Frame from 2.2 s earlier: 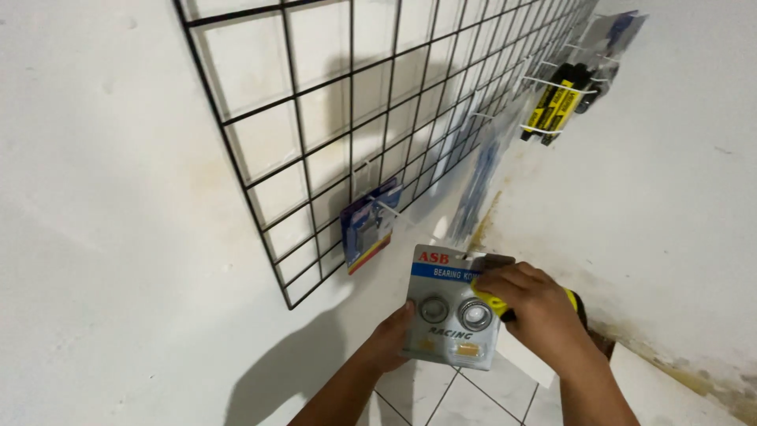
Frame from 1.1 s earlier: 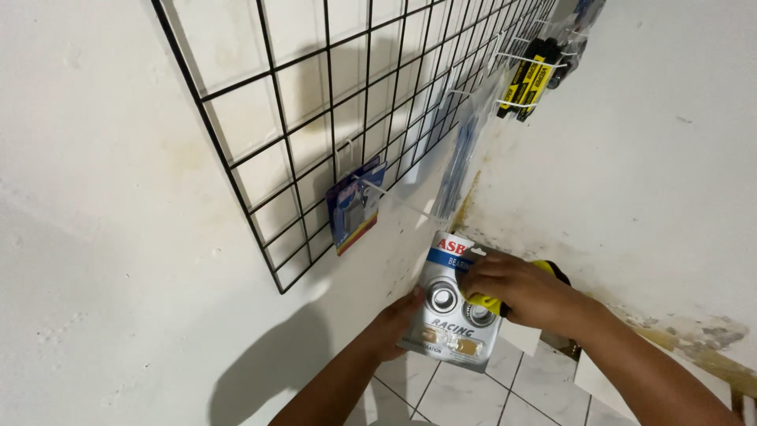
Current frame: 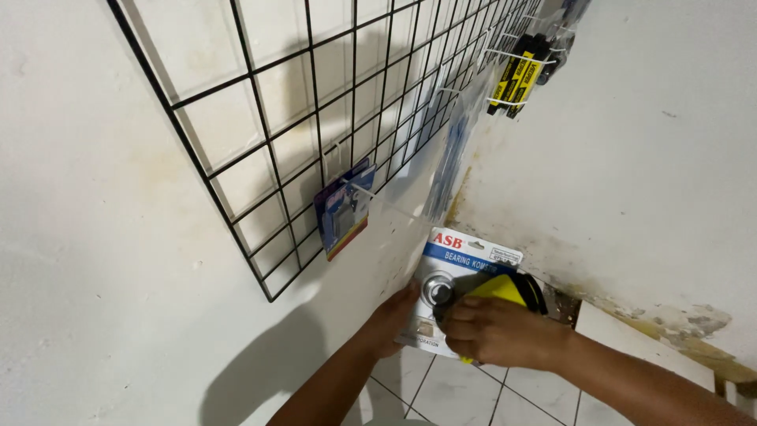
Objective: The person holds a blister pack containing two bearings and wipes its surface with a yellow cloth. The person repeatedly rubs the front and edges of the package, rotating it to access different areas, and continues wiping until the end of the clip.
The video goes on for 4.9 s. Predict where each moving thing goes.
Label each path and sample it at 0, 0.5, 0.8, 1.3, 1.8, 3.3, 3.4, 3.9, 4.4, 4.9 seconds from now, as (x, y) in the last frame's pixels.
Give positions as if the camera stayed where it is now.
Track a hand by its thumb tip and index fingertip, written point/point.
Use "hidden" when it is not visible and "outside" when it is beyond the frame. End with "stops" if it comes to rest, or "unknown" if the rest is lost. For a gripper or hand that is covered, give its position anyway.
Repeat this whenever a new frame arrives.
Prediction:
ASB bearing blister pack: (460, 296) (456, 300) (457, 304) (451, 295) (452, 292) (452, 289) (451, 288) (459, 298) (467, 319) (468, 313)
yellow and black cloth: (497, 298) (521, 270) (511, 284) (515, 273) (496, 291) (492, 286) (499, 280) (514, 270) (494, 266) (470, 262)
right hand: (466, 343)/(455, 334) (486, 300)/(469, 293) (472, 329)/(461, 322) (482, 307)/(466, 301) (462, 338)/(457, 333) (462, 340)/(447, 327) (468, 327)/(456, 318) (483, 287)/(465, 277) (456, 289)/(439, 282) (443, 324)/(426, 315)

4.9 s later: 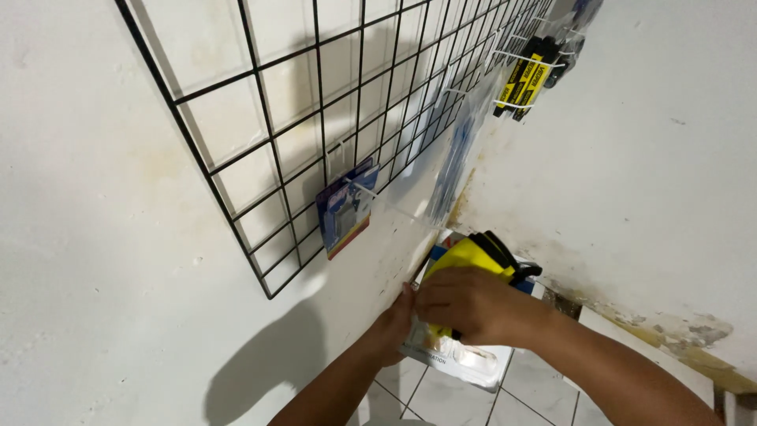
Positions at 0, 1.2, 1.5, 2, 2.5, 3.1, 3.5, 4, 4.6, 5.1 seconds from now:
ASB bearing blister pack: (467, 316) (461, 299) (456, 283) (454, 276) (451, 278) (455, 288) (459, 287) (462, 290) (460, 295) (457, 287)
yellow and black cloth: (470, 265) (483, 302) (473, 322) (453, 326) (482, 319) (480, 344) (485, 341) (483, 340) (485, 340) (478, 338)
left hand: (401, 285)/(436, 291) (420, 295)/(437, 298) (427, 299)/(439, 287) (414, 301)/(431, 291) (417, 295)/(431, 285) (427, 321)/(437, 309) (432, 323)/(443, 309) (437, 327)/(449, 317) (437, 329)/(450, 319) (434, 321)/(448, 308)
right hand: (441, 326)/(425, 317) (489, 325)/(464, 299) (477, 330)/(465, 294) (445, 333)/(444, 311) (474, 328)/(468, 309) (472, 322)/(478, 302) (482, 314)/(487, 297) (473, 326)/(487, 302) (476, 318)/(480, 300) (471, 318)/(475, 302)

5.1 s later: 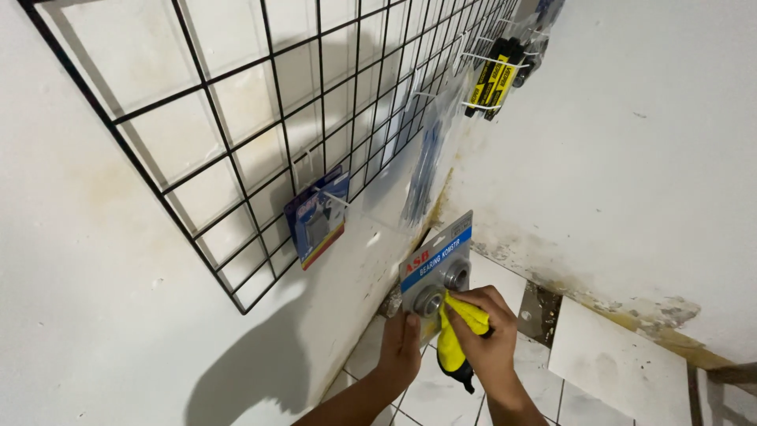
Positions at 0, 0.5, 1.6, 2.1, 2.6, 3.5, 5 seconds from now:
ASB bearing blister pack: (436, 283) (444, 286) (425, 267) (425, 278) (453, 317) (445, 309) (438, 303)
yellow and black cloth: (458, 333) (462, 323) (478, 303) (490, 312) (457, 309) (449, 310) (492, 281)
left hand: (414, 317)/(428, 304) (421, 324)/(434, 310) (387, 282)/(407, 276) (378, 282)/(403, 277) (410, 313)/(422, 321) (404, 317)/(414, 313) (396, 309)/(402, 321)
right hand: (450, 313)/(454, 297) (456, 296)/(461, 281) (466, 302)/(464, 284) (478, 307)/(475, 286) (446, 314)/(439, 287) (424, 315)/(405, 292) (480, 279)/(470, 251)

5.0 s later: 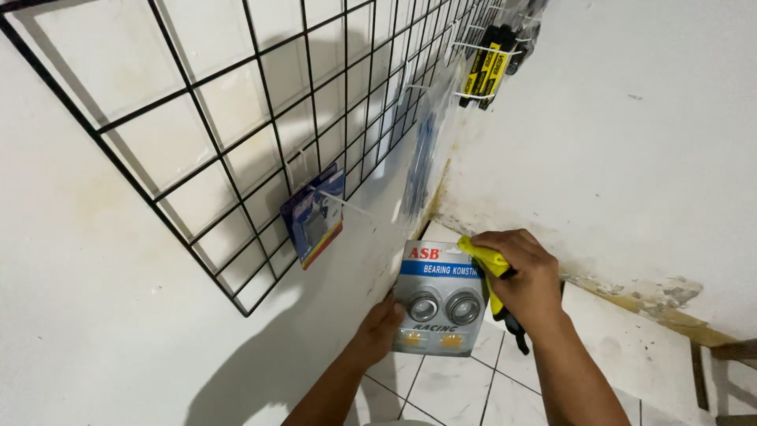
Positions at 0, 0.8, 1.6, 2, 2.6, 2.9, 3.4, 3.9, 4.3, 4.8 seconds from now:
ASB bearing blister pack: (440, 299) (440, 303) (433, 302) (431, 294) (451, 302) (460, 307) (463, 303) (468, 313) (456, 299) (448, 297)
yellow and black cloth: (494, 275) (506, 273) (507, 292) (498, 310) (490, 283) (499, 284) (497, 288) (490, 291) (523, 287) (513, 284)
left hand: (399, 308)/(406, 319) (388, 308)/(396, 322) (381, 302)/(402, 304) (383, 298)/(400, 305) (410, 305)/(418, 317) (420, 311)/(428, 320) (425, 307)/(440, 308) (433, 319)/(431, 332) (411, 308)/(418, 317) (405, 306)/(412, 316)
right hand: (482, 274)/(471, 245) (491, 264)/(492, 240) (496, 283)/(500, 261) (485, 295)/(488, 275) (492, 293)/(471, 256) (494, 293)/(481, 257) (502, 296)/(478, 258) (493, 299)/(474, 260) (512, 285)/(501, 253) (504, 288)/(490, 254)

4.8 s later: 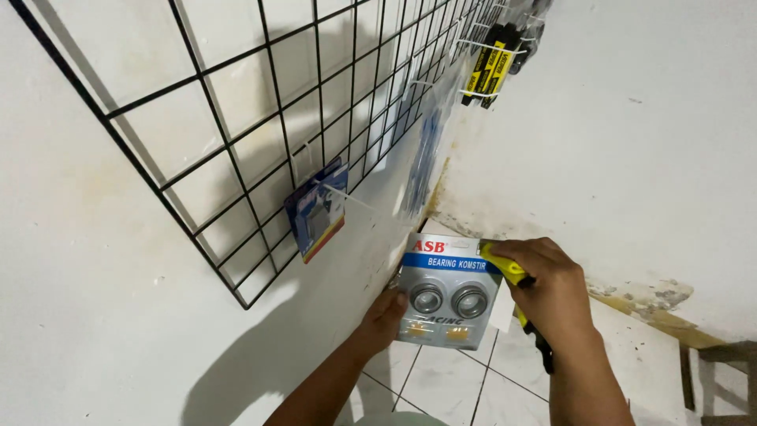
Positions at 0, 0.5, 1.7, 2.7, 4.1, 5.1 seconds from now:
ASB bearing blister pack: (447, 292) (446, 287) (491, 209) (496, 227) (472, 230) (465, 226)
yellow and black cloth: (513, 279) (513, 270) (502, 198) (503, 265) (482, 260) (491, 290)
left hand: (404, 301)/(411, 311) (403, 293)/(413, 298) (439, 201)/(464, 210) (452, 233)/(482, 222) (419, 243)/(452, 239) (405, 230)/(447, 234)
right hand: (504, 283)/(491, 249) (500, 272)/(485, 240) (483, 204)/(485, 179) (504, 242)/(514, 231) (480, 231)/(488, 212) (493, 279)/(468, 258)

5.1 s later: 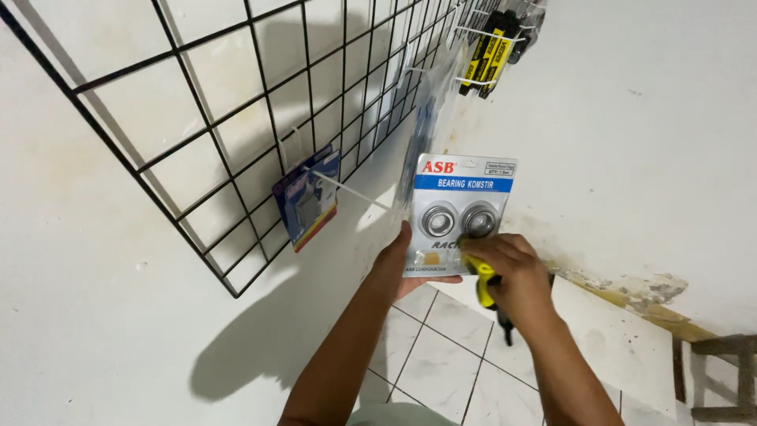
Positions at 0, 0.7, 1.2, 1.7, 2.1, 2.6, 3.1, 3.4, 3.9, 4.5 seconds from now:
ASB bearing blister pack: (458, 217) (469, 224) (465, 223) (470, 233) (456, 220) (452, 217) (454, 224) (446, 224) (438, 223) (442, 233)
yellow and black cloth: (484, 279) (468, 277) (475, 275) (452, 271) (454, 282) (465, 289) (449, 297) (488, 300) (468, 311) (462, 310)
left hand: (398, 220)/(440, 224) (405, 224)/(442, 225) (403, 217)/(445, 222) (401, 222)/(439, 236) (386, 223)/(423, 228) (408, 232)/(437, 229) (403, 237)/(421, 243) (401, 234)/(431, 224) (420, 270)/(423, 243) (432, 292)/(428, 252)
right hand: (485, 268)/(461, 247) (460, 270)/(438, 261) (477, 277)/(450, 260) (436, 281)/(416, 262) (431, 307)/(412, 278) (449, 302)/(438, 278) (433, 315)/(422, 290) (490, 312)/(476, 284) (469, 294)/(481, 264) (452, 289)/(458, 272)

